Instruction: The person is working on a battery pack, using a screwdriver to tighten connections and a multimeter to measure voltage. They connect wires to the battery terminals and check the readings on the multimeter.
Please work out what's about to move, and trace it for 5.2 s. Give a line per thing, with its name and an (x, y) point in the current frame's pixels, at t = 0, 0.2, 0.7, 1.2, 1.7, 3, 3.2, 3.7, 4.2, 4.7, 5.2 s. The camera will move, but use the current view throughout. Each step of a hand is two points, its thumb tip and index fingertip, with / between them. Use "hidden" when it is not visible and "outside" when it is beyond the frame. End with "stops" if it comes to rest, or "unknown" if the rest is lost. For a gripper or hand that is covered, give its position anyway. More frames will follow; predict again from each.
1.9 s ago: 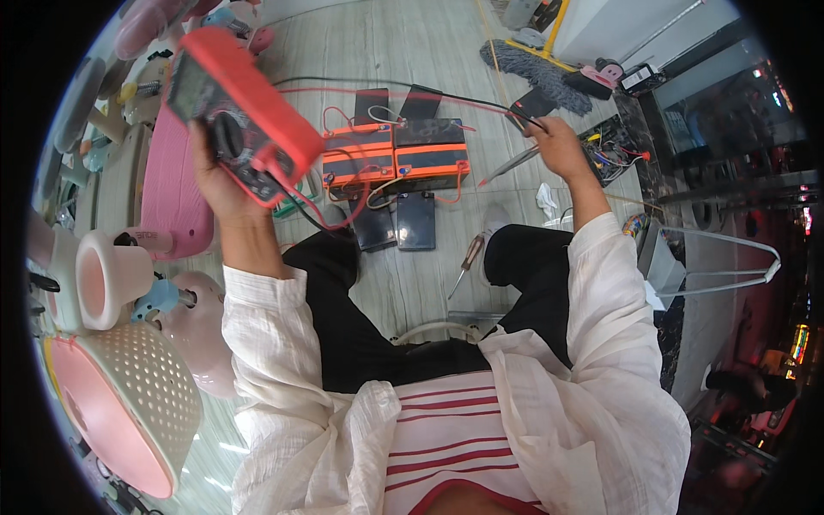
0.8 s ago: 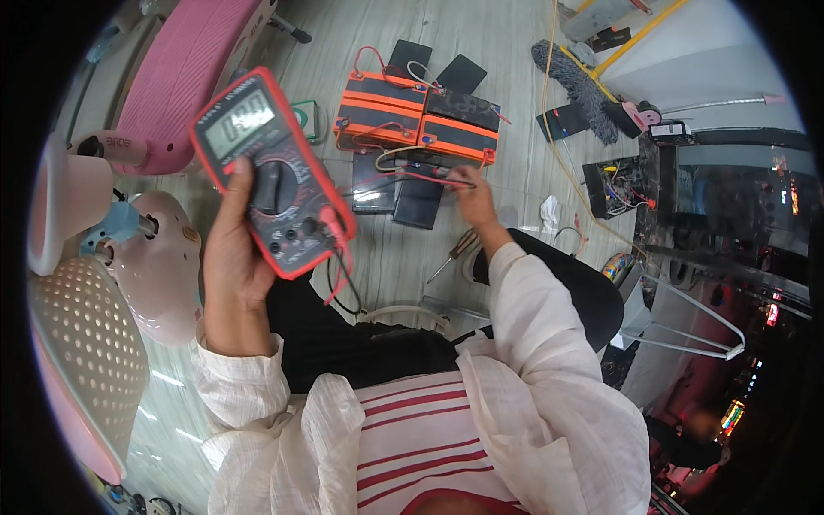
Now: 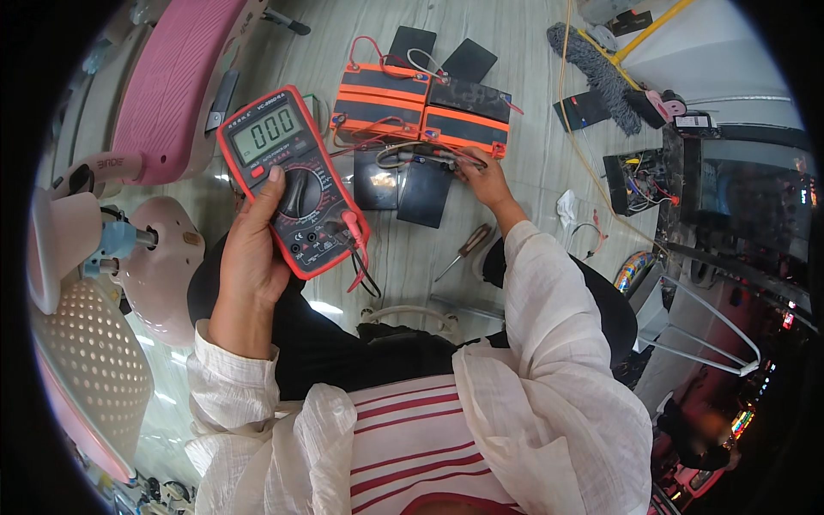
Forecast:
red digital multimeter: (292, 183) (296, 182) (300, 182) (302, 182) (313, 179) stops
left hand: (276, 171)/(296, 166) (279, 168)/(296, 164) (283, 170)/(302, 167) (291, 172)/(310, 167) (307, 177)/(319, 166) (301, 172)/(320, 166) (301, 174)/(319, 166) (305, 176)/(321, 166) (306, 176)/(322, 166) stops

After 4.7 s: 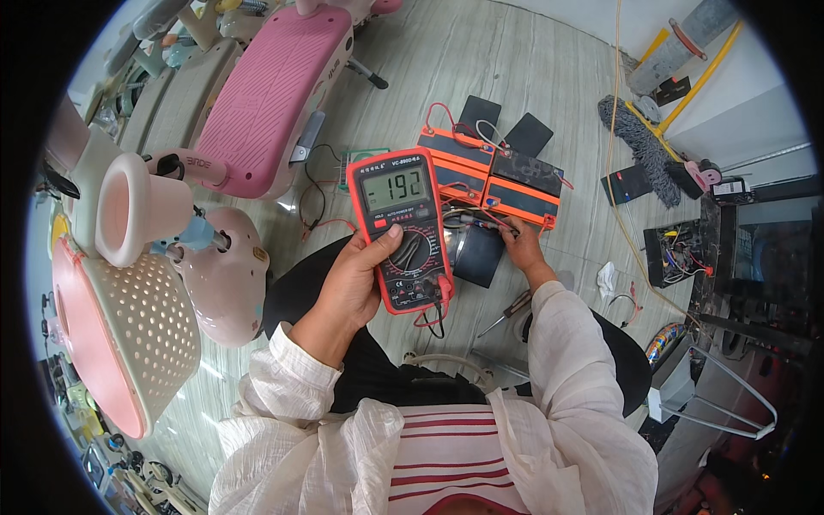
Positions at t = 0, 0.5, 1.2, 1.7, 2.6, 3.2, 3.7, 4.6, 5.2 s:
red and black multimeter probes: (493, 223) (493, 223) (494, 223) (565, 223) (571, 219) (564, 217) (561, 217) (528, 209) (521, 209)
right hand: (500, 229)/(503, 223) (500, 229)/(502, 223) (499, 228)/(502, 221) (564, 214)/(559, 212) (568, 210)/(564, 206) (559, 214)/(559, 207) (560, 214)/(560, 210) (539, 212)/(532, 204) (529, 214)/(522, 204)

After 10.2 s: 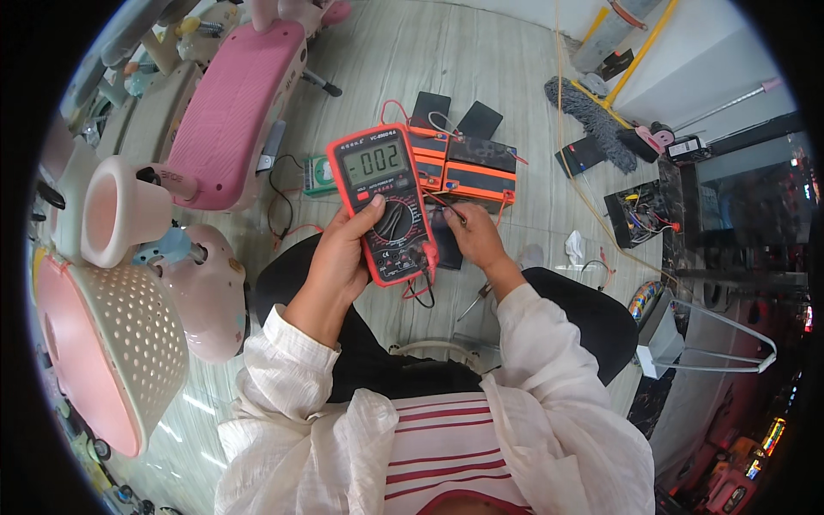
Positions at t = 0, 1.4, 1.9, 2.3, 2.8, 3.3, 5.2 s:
red digital multimeter: (382, 206) (488, 222) (493, 220) (488, 224) (472, 229) (470, 233) (469, 239)
red and black multimeter probes: (457, 215) (529, 260) (532, 264) (527, 264) (515, 255) stops
left hand: (378, 199)/(386, 191) (451, 210)/(448, 219) (483, 249)/(463, 239) (485, 258)/(467, 252) (479, 263)/(460, 255) (479, 267)/(460, 259) (478, 270)/(460, 264)
right hand: (450, 214)/(450, 210) (513, 244)/(503, 223) (520, 244)/(507, 223) (514, 245)/(501, 227) (498, 248)/(487, 240) (496, 250)/(486, 244) (493, 257)/(483, 246)

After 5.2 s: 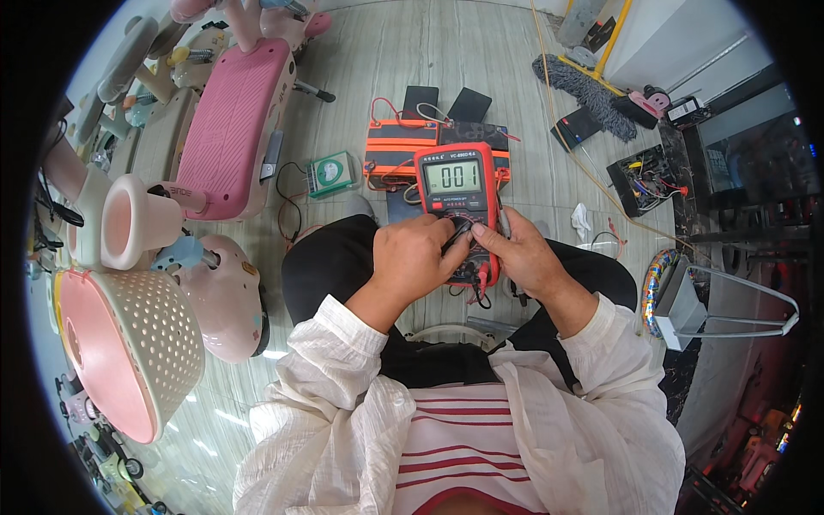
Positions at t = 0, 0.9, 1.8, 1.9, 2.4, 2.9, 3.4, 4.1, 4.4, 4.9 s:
red digital multimeter: (458, 214) (564, 140) (562, 244) stops
red and black multimeter probes: (505, 228) (579, 224) (611, 232) stops
green analog battery tester: (331, 173) (331, 173) (331, 173) (331, 173) (334, 175) (341, 198) (347, 219) (262, 176) (253, 172) (308, 193)
battery tester probe with red lead: hidden hidden hidden hidden (332, 204) (332, 204) (332, 204) (378, 226) (428, 249) (491, 218)
left hand: (466, 240)/(448, 237) (339, 154)/(353, 194) (266, 131)/(278, 149) (277, 130)/(289, 148) (323, 184)/(314, 179) (336, 196)/(322, 187) (339, 215)/(337, 230) (246, 204)/(260, 178) (237, 201)/(250, 177) (316, 203)/(306, 191)
right hand: (478, 226)/(470, 218) (576, 159)/(570, 147) (556, 275)/(560, 276) (558, 280)/(563, 283) (580, 287)/(583, 285) (582, 202)/(581, 200) (447, 220)/(445, 214) (377, 252)/(379, 245) (436, 283)/(438, 277) (491, 231)/(490, 230)

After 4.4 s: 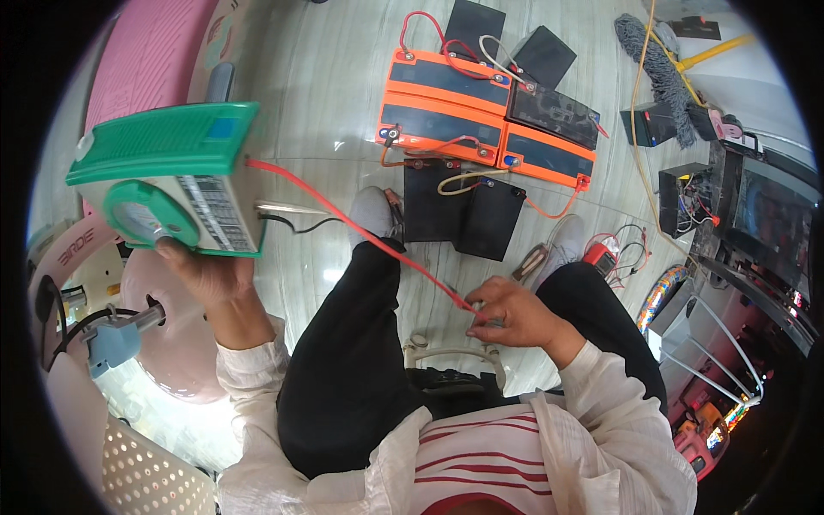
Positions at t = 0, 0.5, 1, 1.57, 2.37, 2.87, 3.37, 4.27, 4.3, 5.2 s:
green analog battery tester: (170, 183) (277, 177) (316, 196) (294, 221) (295, 229) (293, 212) (326, 203) (329, 219) (331, 222) (333, 233)
battery tester probe with red lead: (483, 313) (569, 270) (490, 223) (418, 186) (466, 190) (444, 179) (471, 239) (427, 235) (420, 235) (529, 278)
small black battery: (433, 202) (433, 202) (433, 202) (433, 202) (423, 202) (403, 215) (416, 220) stops
left hand: (154, 257)/(168, 184) (293, 207)/(273, 171) (311, 227)/(323, 199) (288, 251)/(303, 220) (292, 252)/(304, 225) (301, 234)/(306, 211) (336, 230)/(327, 203) (333, 255)/(335, 224) (335, 258)/(338, 225) (304, 257)/(301, 234)
right hand: (476, 334)/(477, 323) (554, 270)/(551, 264) (475, 250)/(473, 233) (407, 209)/(401, 192) (423, 217)/(455, 191) (411, 218)/(438, 176) (471, 230)/(465, 237) (407, 258)/(414, 236) (396, 260)/(406, 233) (538, 242)/(514, 244)

